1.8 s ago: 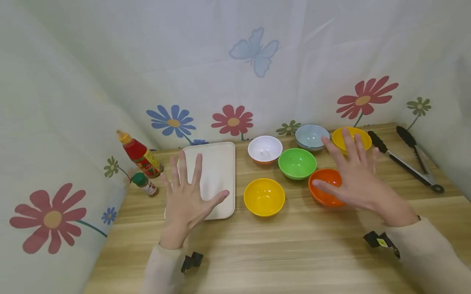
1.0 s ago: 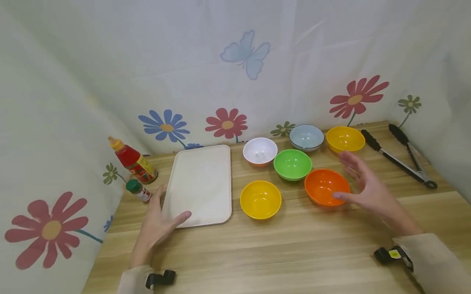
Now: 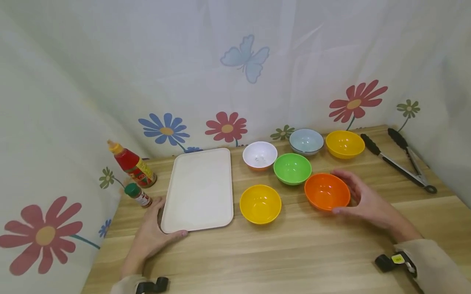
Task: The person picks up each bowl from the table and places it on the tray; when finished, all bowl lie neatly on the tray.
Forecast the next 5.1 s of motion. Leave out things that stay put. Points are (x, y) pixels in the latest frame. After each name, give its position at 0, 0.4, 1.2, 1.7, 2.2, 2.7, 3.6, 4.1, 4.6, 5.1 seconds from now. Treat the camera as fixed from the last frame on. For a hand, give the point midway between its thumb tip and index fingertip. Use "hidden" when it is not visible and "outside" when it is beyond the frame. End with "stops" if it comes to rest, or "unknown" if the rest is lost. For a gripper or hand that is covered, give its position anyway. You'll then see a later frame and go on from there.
orange bowl: (327, 193) (327, 194) (332, 186) (324, 165) (303, 150) (281, 142) (242, 137) (225, 138) (206, 140) (194, 142)
right hand: (325, 187) (323, 190) (328, 182) (320, 164) (300, 149) (279, 141) (241, 137) (226, 137) (207, 138) (194, 141)

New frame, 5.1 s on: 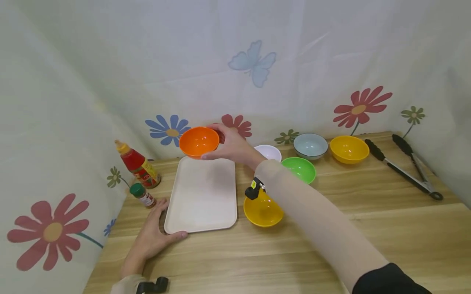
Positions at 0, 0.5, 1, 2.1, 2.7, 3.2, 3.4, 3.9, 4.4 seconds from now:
orange bowl: (199, 143) (195, 145) (193, 148) (189, 160) (190, 165) (189, 163) stops
right hand: (200, 142) (196, 144) (193, 148) (191, 158) (194, 162) (195, 160) (198, 158) (202, 157) (201, 149)

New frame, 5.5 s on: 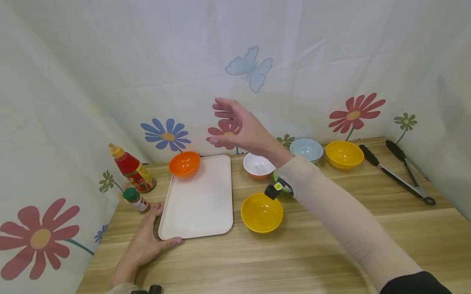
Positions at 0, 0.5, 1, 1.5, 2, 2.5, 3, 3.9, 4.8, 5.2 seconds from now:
yellow bowl: (262, 213) (262, 213) (262, 213) (262, 213) (262, 213) (263, 216) (262, 215) (250, 193) (226, 174) (216, 169)
right hand: (210, 120) (242, 137) (261, 174) (260, 198) (259, 208) (259, 209) (259, 210) (248, 190) (224, 172) (215, 167)

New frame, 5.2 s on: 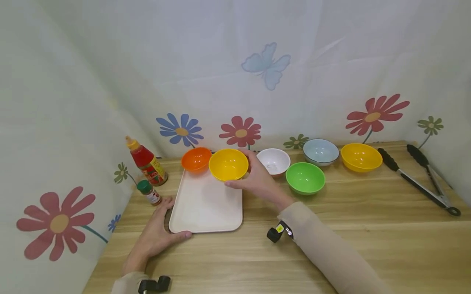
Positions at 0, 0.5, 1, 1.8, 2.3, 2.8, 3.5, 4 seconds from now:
right hand: (227, 164) (224, 163) (225, 167) (227, 166) (229, 163) (230, 158) (230, 151) (231, 140)

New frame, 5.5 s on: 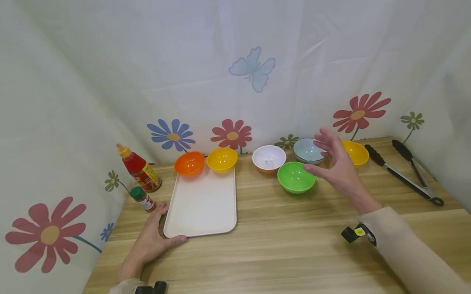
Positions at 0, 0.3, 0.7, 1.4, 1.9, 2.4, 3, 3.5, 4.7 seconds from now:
green bowl: (297, 177) (297, 177) (297, 177) (297, 177) (297, 177) (297, 178) (294, 168) (276, 161) (205, 171)
right hand: (305, 147) (306, 156) (307, 166) (299, 176) (296, 176) (297, 176) (292, 166) (275, 160) (207, 170)

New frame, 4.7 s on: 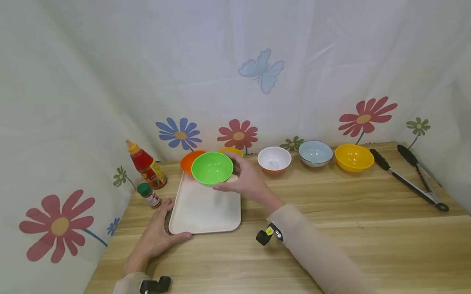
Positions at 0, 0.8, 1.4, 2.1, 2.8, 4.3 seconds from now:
green bowl: (212, 169) (192, 179) (191, 188) stops
right hand: (214, 169) (194, 177) (192, 185) (193, 185) (201, 172) (300, 127)

